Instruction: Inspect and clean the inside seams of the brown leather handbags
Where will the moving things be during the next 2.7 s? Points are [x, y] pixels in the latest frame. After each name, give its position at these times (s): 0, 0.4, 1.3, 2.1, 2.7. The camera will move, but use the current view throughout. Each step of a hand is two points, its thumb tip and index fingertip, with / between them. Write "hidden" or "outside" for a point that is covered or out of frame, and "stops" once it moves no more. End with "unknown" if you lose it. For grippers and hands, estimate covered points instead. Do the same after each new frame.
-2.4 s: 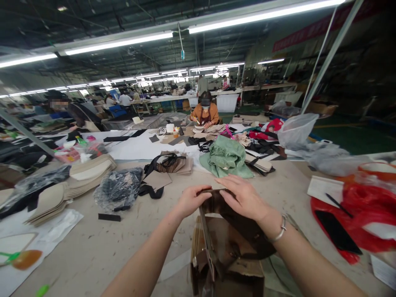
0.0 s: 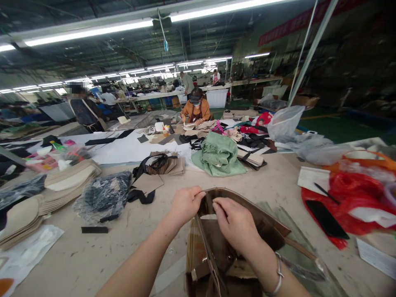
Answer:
brown leather handbag: [234, 239] [228, 240] [225, 245] [222, 243] [219, 241]
left hand: [203, 193]/[200, 203] [203, 195]/[200, 204] [185, 196]/[201, 187] [200, 283]/[194, 237] [204, 289]/[205, 250]
right hand: [218, 205]/[214, 201] [217, 193]/[216, 191] [214, 198]/[207, 186] [202, 195]/[198, 191] [217, 199]/[208, 186]

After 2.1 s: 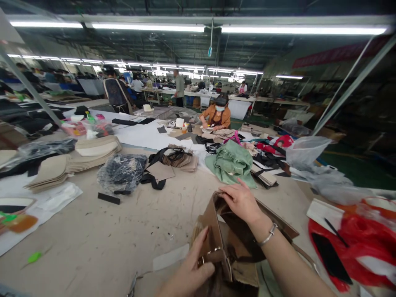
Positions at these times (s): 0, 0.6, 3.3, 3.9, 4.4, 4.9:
left hand: [213, 266]/[207, 228] [214, 272]/[213, 242] outside unknown
right hand: [223, 194]/[220, 189] [242, 200]/[236, 187] unknown

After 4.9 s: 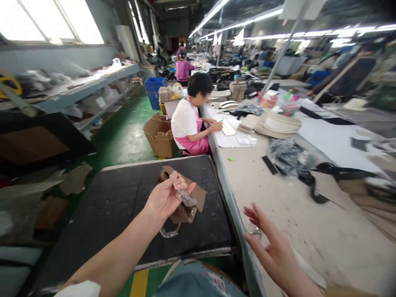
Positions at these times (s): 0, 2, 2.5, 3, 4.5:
brown leather handbag: [183, 198] outside outside outside outside
left hand: [177, 175]/[176, 177] outside outside outside outside

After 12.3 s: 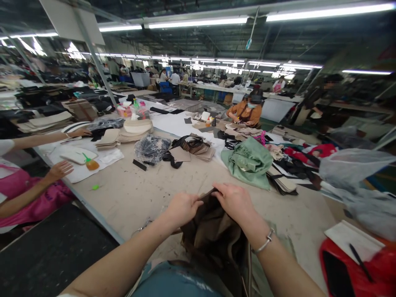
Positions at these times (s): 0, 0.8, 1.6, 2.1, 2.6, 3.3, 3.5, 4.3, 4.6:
brown leather handbag: [217, 239] [221, 236] [221, 232] [222, 232] [220, 233] [223, 229] [224, 230] [224, 228] [224, 223]
left hand: [200, 202]/[196, 206] [210, 196]/[202, 200] [213, 205]/[208, 199] [218, 193]/[211, 196] [218, 194]/[210, 198] [222, 189]/[216, 193] [222, 190]/[217, 193] [226, 190]/[219, 191] [227, 185]/[221, 188]
right hand: [216, 193]/[213, 186] [220, 196]/[220, 193] [225, 189]/[226, 191] [227, 191]/[227, 190] [227, 190]/[227, 190] [235, 193]/[232, 181] [236, 190]/[234, 188] [233, 186]/[235, 191] [247, 198]/[249, 186]

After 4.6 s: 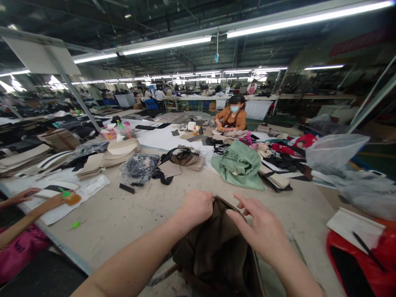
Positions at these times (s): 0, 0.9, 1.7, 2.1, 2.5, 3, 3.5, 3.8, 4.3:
brown leather handbag: [215, 246] [220, 253] [218, 266] [219, 258] [220, 255] [221, 269] [221, 257] stops
left hand: [213, 199]/[208, 203] [195, 203]/[191, 215] [185, 218]/[178, 232] [192, 214]/[183, 222] [197, 268]/[200, 264] [237, 256]/[229, 237] [229, 219]/[221, 209] [223, 217]/[217, 210] [219, 212]/[214, 216]
right hand: [232, 213]/[234, 197] [265, 241]/[264, 217] [264, 231]/[263, 239] [253, 224]/[247, 212] [253, 214]/[246, 212] [249, 219]/[245, 217] [248, 215]/[243, 215] [247, 212]/[244, 214] [247, 212]/[242, 212]

